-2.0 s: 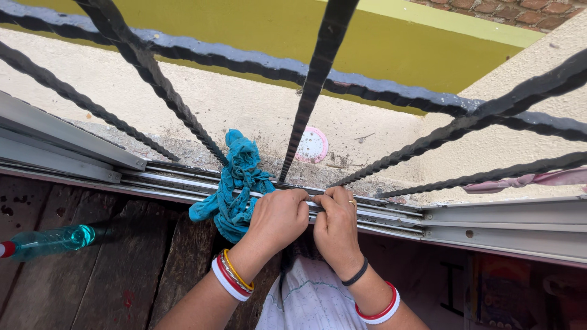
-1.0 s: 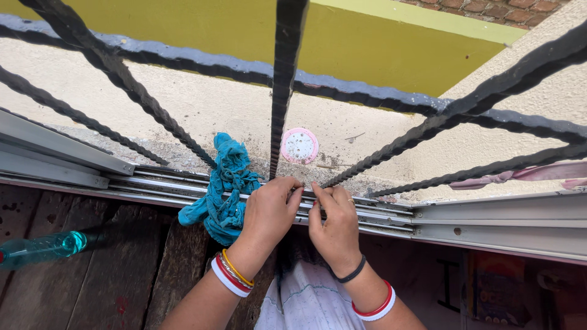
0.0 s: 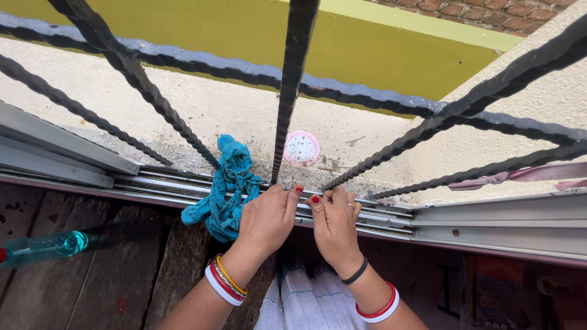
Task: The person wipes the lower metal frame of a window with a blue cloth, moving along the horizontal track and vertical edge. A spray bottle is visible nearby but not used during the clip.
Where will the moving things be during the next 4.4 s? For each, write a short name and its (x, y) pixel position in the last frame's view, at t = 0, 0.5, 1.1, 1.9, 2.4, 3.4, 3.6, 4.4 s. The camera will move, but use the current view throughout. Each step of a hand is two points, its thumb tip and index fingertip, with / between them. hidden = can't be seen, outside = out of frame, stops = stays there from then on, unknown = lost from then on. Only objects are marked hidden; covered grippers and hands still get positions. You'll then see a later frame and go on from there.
left hand: (300, 188)/(292, 205) (297, 193)/(291, 207) (297, 189)/(299, 202) (295, 205)/(296, 198) (290, 205)/(297, 201) (284, 200)/(284, 202) stops
right hand: (313, 200)/(307, 203) (312, 203)/(311, 204) (317, 197)/(305, 198) (329, 200)/(321, 201) (324, 198)/(311, 200) (317, 195)/(307, 198) (317, 194)/(306, 198) (313, 191)/(301, 196)

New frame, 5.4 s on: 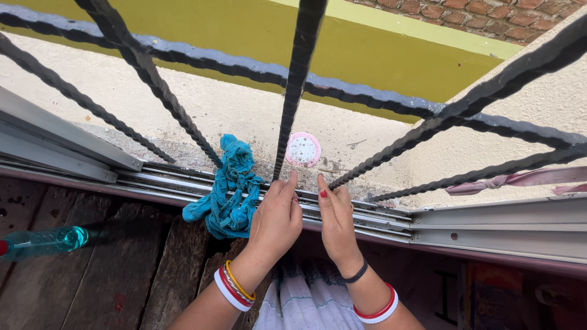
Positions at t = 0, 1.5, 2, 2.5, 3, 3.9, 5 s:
blue cloth: (228, 189) (228, 189) (228, 189) (228, 189) (228, 189) (228, 189) (296, 188)
left hand: (295, 200)/(297, 176) (287, 209)/(297, 202) (284, 209)/(293, 198) (290, 195)/(293, 184) (276, 196)/(281, 183) (280, 204)/(290, 192) (303, 229)/(319, 221)
right hand: (321, 194)/(317, 177) (314, 210)/(303, 201) (312, 208)/(302, 199) (316, 199)/(314, 184) (317, 196)/(318, 187) (304, 205)/(296, 185) (315, 220)/(313, 195)

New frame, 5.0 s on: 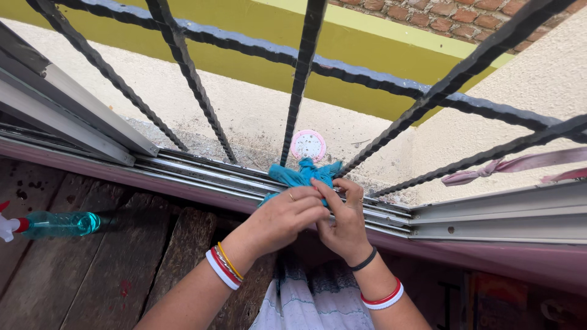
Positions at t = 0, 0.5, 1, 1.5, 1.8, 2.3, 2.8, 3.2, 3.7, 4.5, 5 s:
blue cloth: (305, 179) (317, 191) (359, 209) (385, 204) (378, 207) (359, 199) (373, 204) (395, 210) (411, 211) (398, 212) (405, 210)
left hand: (310, 216)/(325, 208) (316, 205)/(325, 183) (352, 218)/(373, 200) (373, 210)/(390, 199) (378, 217)/(397, 206) (364, 209)/(381, 203) (388, 214)/(403, 206) (409, 220)/(420, 212) (420, 228)/(424, 212) (413, 225)/(427, 218) (411, 223)/(428, 214)
right hand: (321, 209)/(320, 185) (332, 199)/(346, 184) (411, 228)/(404, 222) (415, 228)/(414, 220) (412, 250)/(411, 245) (411, 231)/(408, 223) (422, 243)/(419, 235) (420, 248)/(417, 238) (423, 251)/(419, 242) (426, 243)/(420, 237) (424, 243)/(419, 235)

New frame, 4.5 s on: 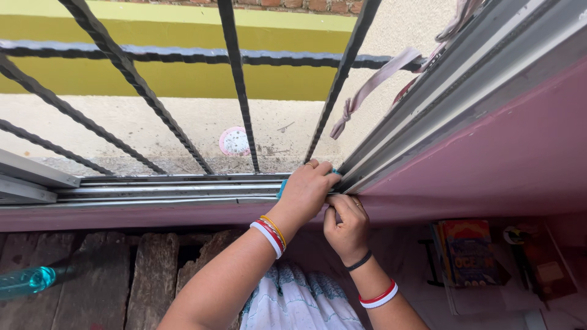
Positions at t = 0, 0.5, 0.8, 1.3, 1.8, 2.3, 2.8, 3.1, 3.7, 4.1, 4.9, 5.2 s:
blue cloth: (310, 182) (315, 179) (286, 185) (283, 182) (203, 187) (205, 187) (101, 200) (56, 198) (1, 204) (36, 210) (31, 207) (32, 207)
left hand: (325, 190)/(334, 181) (322, 189)/(333, 177) (302, 191)/(314, 178) (300, 190)/(311, 176) (209, 190)/(224, 178) (207, 196)/(223, 179) (97, 191)/(98, 177) (66, 199)/(66, 183) (12, 199)/(7, 183) (29, 209)/(18, 199) (36, 208)/(23, 199) (38, 207)/(23, 198)
right hand: (334, 202)/(326, 197) (332, 203)/(325, 196) (331, 200)/(322, 192) (315, 198)/(308, 189) (282, 192)/(272, 189) (243, 184)/(236, 184) (214, 190)/(208, 188) (211, 189)/(204, 187) (191, 191)/(182, 187) (145, 209)/(131, 201) (82, 208)/(60, 198) (86, 207)/(68, 196)

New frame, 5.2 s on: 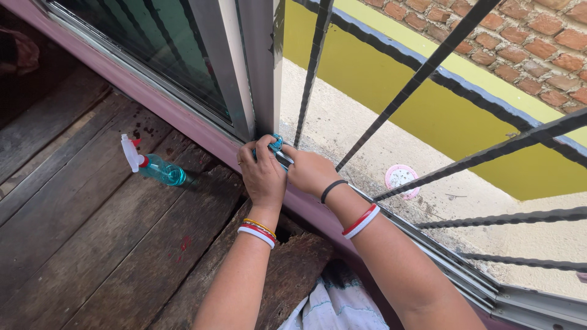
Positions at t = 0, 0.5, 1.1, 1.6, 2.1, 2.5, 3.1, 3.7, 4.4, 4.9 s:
blue cloth: (270, 147) (272, 145) (274, 144) (275, 145) (280, 146) (317, 176) (316, 184) (330, 189) stops
left hand: (271, 149)/(270, 137) (272, 148)/(272, 137) (275, 149)/(276, 137) (278, 149)/(277, 138) (282, 153)/(286, 137) (324, 186)/(338, 181) (339, 195)/(342, 193) (356, 203)/(367, 200) (361, 192)/(364, 188) (351, 203)/(357, 198)
right hand: (294, 167)/(282, 147) (318, 177)/(307, 161) (316, 179)/(309, 162) (297, 170)/(289, 150) (327, 189)/(327, 180) (367, 213)/(363, 197) (385, 222)/(381, 209) (374, 209)/(367, 200) (379, 207)/(377, 194) (384, 223)/(381, 210)

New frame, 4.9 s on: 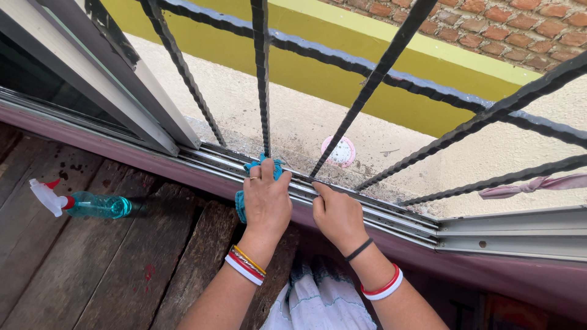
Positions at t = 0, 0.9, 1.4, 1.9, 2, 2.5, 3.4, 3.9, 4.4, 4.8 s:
blue cloth: (257, 182) (261, 182) (268, 175) (272, 173) (274, 171) (269, 168) (278, 173) (259, 178) (294, 161) (287, 180)
left hand: (282, 187)/(286, 181) (290, 189)/(294, 185) (289, 184)/(300, 178) (287, 174)/(293, 157) (286, 173)/(291, 162) (280, 184)/(291, 176) (281, 185)/(283, 163) (283, 191)/(295, 178) (292, 172)/(303, 147) (295, 193)/(301, 179)
right hand: (319, 197)/(315, 184) (307, 189)/(306, 182) (313, 181)/(301, 181) (304, 179)/(298, 163) (304, 177)/(302, 170) (320, 199)/(312, 186) (324, 198)/(319, 188) (319, 200)/(313, 183) (308, 184)/(308, 158) (310, 181)/(321, 185)

